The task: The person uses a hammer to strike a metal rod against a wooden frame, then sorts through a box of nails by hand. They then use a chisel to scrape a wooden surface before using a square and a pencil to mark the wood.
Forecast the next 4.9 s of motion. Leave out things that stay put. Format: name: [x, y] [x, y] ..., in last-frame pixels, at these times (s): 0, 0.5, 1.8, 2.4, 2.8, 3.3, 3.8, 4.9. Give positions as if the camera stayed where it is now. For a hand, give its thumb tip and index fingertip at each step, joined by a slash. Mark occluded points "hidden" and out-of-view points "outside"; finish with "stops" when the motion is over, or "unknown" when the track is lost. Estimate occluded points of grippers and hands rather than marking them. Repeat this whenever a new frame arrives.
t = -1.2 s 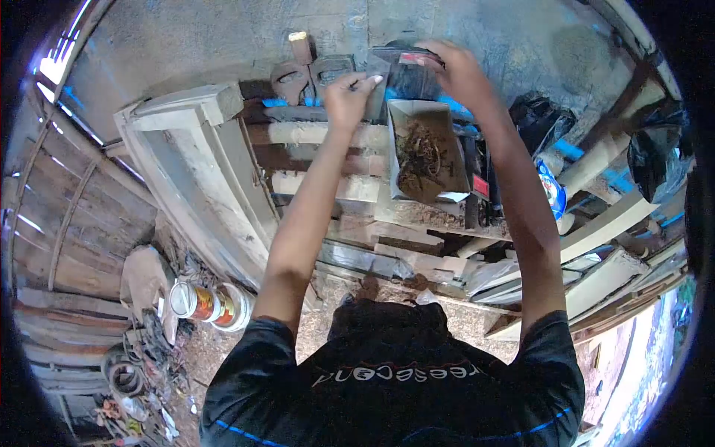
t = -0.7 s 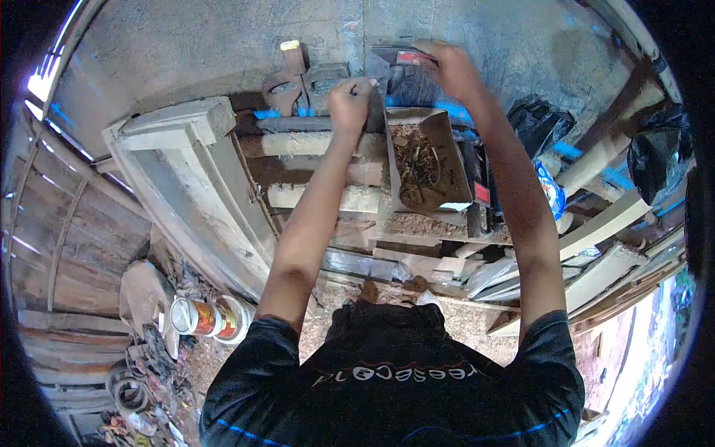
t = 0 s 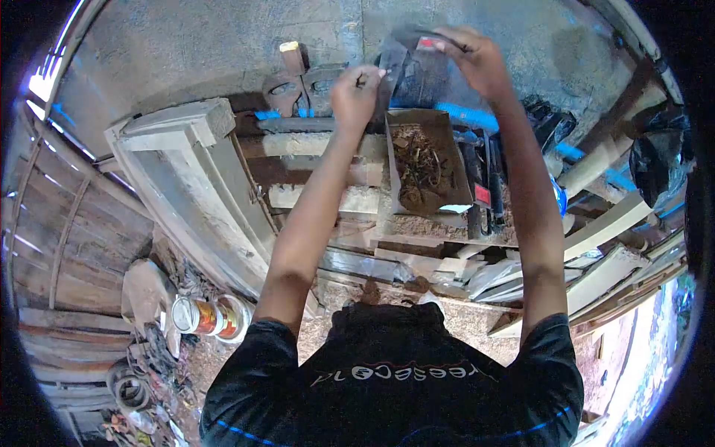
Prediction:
metal try square with red label: [413, 45] [445, 31] [429, 47] [489, 43] [490, 60] [476, 67] [482, 67] [422, 109]
small bunch of dark nails: [360, 80] [388, 62] [384, 70] [443, 60] [450, 72] [441, 83] [439, 93] hidden
left hand: [379, 73]/[375, 70] [409, 58]/[403, 55] [401, 60]/[394, 57] [463, 54]/[454, 50] [465, 70]/[459, 66] [452, 80]/[448, 76] [452, 89]/[448, 81] [278, 357]/[258, 350]
right hand: [440, 44]/[436, 30] [472, 36]/[469, 20] [455, 47]/[450, 32] [517, 46]/[514, 32] [514, 69]/[511, 55] [497, 74]/[495, 57] [497, 92]/[500, 73] [291, 344]/[270, 325]

